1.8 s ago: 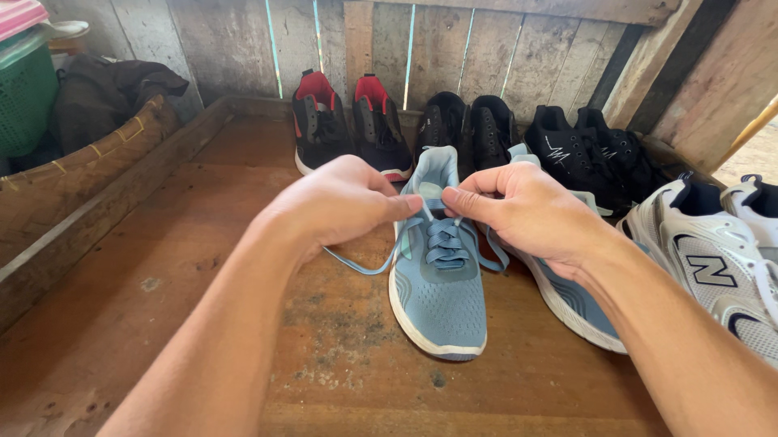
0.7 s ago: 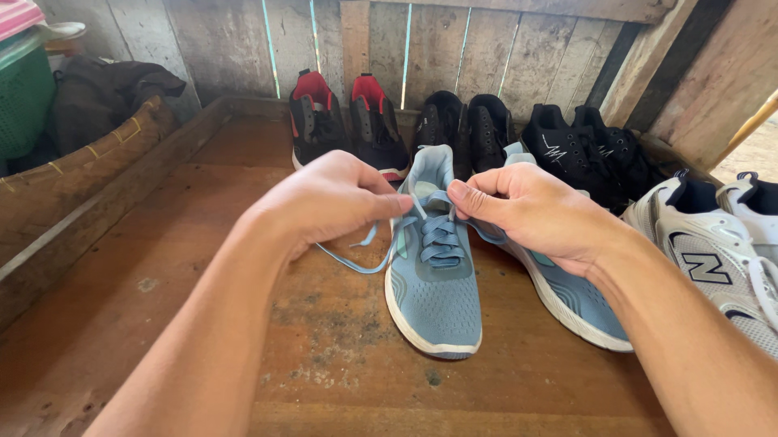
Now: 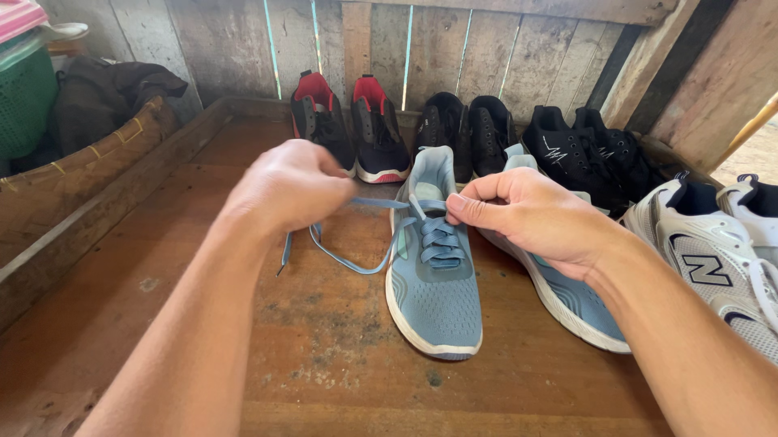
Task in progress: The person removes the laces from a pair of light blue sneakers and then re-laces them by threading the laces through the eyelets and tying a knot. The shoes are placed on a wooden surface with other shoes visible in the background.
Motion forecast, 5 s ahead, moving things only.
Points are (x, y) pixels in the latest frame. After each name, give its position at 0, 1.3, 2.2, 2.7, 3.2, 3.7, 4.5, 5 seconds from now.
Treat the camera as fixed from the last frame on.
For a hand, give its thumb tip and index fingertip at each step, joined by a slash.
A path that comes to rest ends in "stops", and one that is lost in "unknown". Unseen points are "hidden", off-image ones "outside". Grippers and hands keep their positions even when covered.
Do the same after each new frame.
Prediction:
light blue shoelace: (428, 225) (430, 224) (435, 225) (447, 222) (445, 214) (448, 220) (445, 223) (436, 217)
left hand: (348, 190)/(344, 182) (344, 205)/(329, 215) (426, 200)/(421, 220) (449, 206)/(454, 200) (436, 219)/(432, 223) (433, 211)/(428, 224) (437, 207)/(425, 224) (389, 221)/(374, 229)
right hand: (449, 206)/(443, 225) (437, 210)/(433, 201) (431, 236)/(432, 206) (465, 172)/(450, 184) (520, 140)/(500, 160) (474, 164)/(460, 186) (469, 170)/(460, 191) (474, 178)/(478, 192)

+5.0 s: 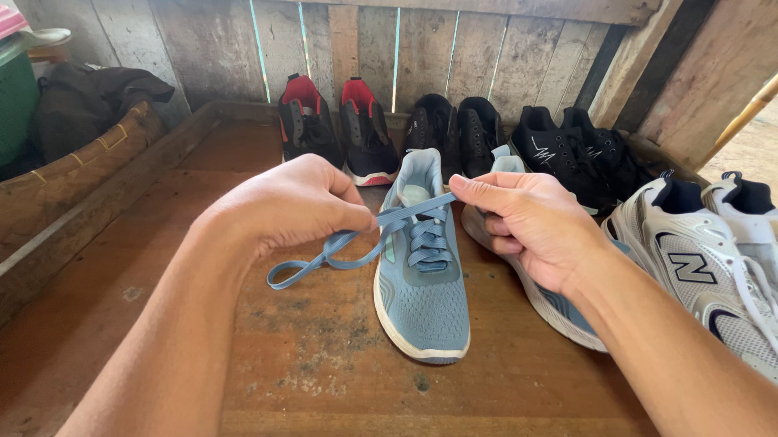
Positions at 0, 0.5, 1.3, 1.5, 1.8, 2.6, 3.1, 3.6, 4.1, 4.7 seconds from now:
light blue shoelace: (421, 222) (426, 234) (429, 236) (430, 238) (430, 240) (430, 240) (436, 230) stops
left hand: (374, 227)/(360, 235) (437, 197)/(429, 192) (415, 203)/(415, 200) (417, 211)/(418, 212) (431, 205)/(426, 206) (437, 210)/(427, 214) (437, 207)/(426, 216) (442, 201)/(429, 212) (443, 199)/(425, 219) (442, 199)/(420, 222)
right hand: (457, 183)/(462, 196) (442, 182)/(438, 204) (442, 192)/(452, 220) (448, 198)/(454, 226) (450, 200)/(451, 222) (463, 203)/(469, 227) (519, 184)/(529, 167) (457, 212)/(469, 212) (516, 189)/(525, 182) (496, 197)/(500, 201)

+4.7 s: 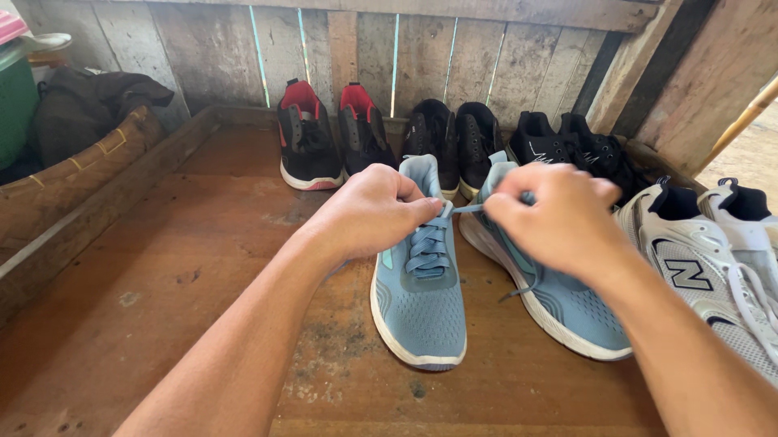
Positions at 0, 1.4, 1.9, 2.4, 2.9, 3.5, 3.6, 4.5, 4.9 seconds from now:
left hand: (439, 206)/(417, 229) (443, 209)/(426, 220) (439, 171)/(429, 209) (430, 172)/(416, 208) (417, 199)/(416, 204) (440, 191)/(439, 187) (439, 190)/(438, 187) (393, 200)/(411, 200) (420, 191)/(423, 197)
right hand: (493, 204)/(497, 208) (458, 214)/(468, 219) (461, 211)/(469, 211) (471, 212)/(475, 211) (491, 208)/(500, 216) (475, 196)/(479, 222) (485, 186)/(479, 204) (478, 190)/(472, 193) (481, 189)/(470, 186)

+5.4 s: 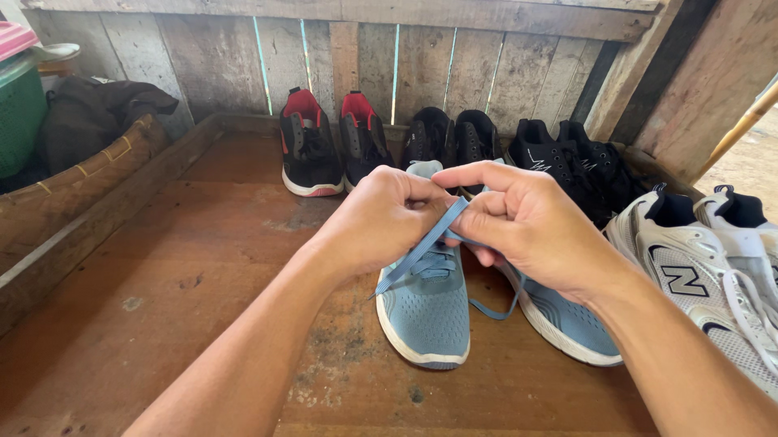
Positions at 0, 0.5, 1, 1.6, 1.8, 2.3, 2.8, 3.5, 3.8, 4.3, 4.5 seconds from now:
left hand: (453, 209)/(461, 210) (454, 225)/(462, 213) (439, 203)/(438, 228) (436, 198)/(436, 221) (437, 191)/(439, 218) (436, 192)/(428, 209) (444, 196)/(430, 214) (446, 197)/(435, 208) (444, 193)/(437, 202) (440, 198)/(437, 204) (435, 201)/(434, 214)
right hand: (458, 219)/(436, 190) (464, 178)/(441, 184) (523, 158)/(519, 184) (451, 204)/(443, 189) (456, 203)/(455, 196) (440, 236)/(450, 220) (434, 203)/(443, 192) (442, 196)/(436, 187) (444, 197)/(438, 185) (490, 161)/(488, 147) (521, 156)/(524, 143)

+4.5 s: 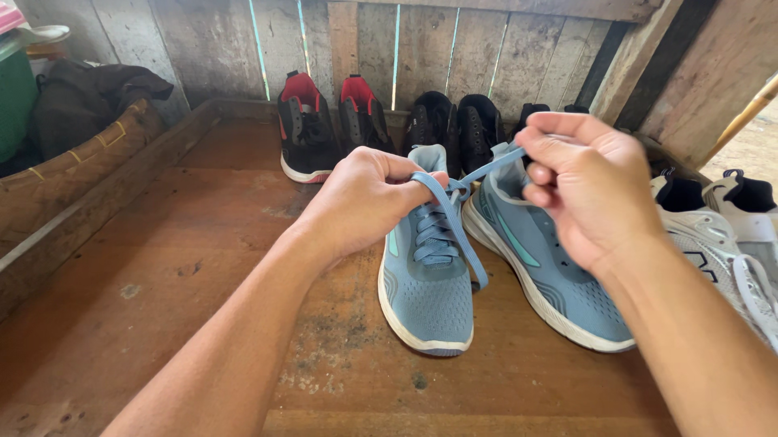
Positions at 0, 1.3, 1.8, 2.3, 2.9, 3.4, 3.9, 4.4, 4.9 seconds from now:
left hand: (440, 184)/(438, 198) (393, 190)/(393, 212) (404, 218)/(389, 200) (429, 225)/(426, 198) (431, 207)/(433, 201) (440, 212)/(432, 197) (434, 203)/(427, 206) (436, 202)/(434, 207) (426, 204)/(420, 188)
right hand: (528, 137)/(532, 124) (501, 198)/(507, 205) (468, 210)/(466, 191) (468, 205)/(470, 197) (462, 205)/(460, 196) (455, 194)/(459, 200) (462, 197)/(458, 191) (468, 213)/(457, 187) (469, 185)/(481, 196)

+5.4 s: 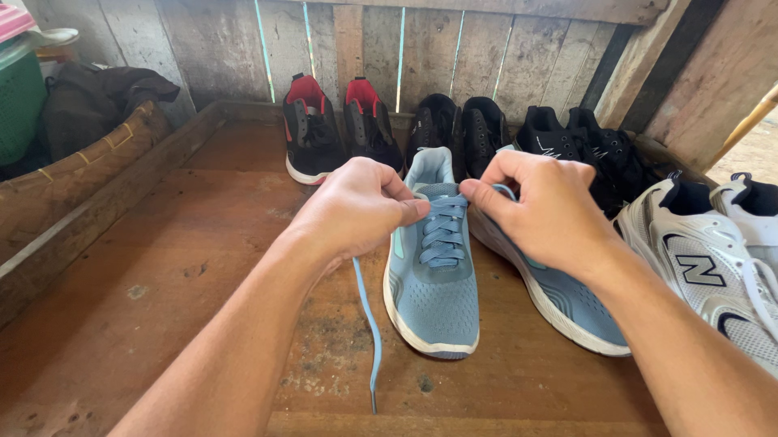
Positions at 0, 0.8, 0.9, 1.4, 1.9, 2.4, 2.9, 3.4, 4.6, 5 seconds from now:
left hand: (429, 209)/(411, 216) (439, 181)/(437, 195) (447, 176)/(444, 194) (445, 173)/(445, 184) (444, 177)/(445, 180) (448, 159)/(446, 170) (459, 158)/(446, 166) (458, 161)/(456, 173) (451, 167)/(434, 171) (459, 182)/(442, 181)
right hand: (463, 191)/(486, 194) (478, 176)/(470, 191) (485, 169)/(465, 180) (474, 176)/(469, 192) (466, 186)/(454, 193) (461, 184)/(453, 189) (460, 188)/(449, 176) (460, 187)/(447, 175) (450, 206)/(458, 199) (449, 204)/(458, 191)

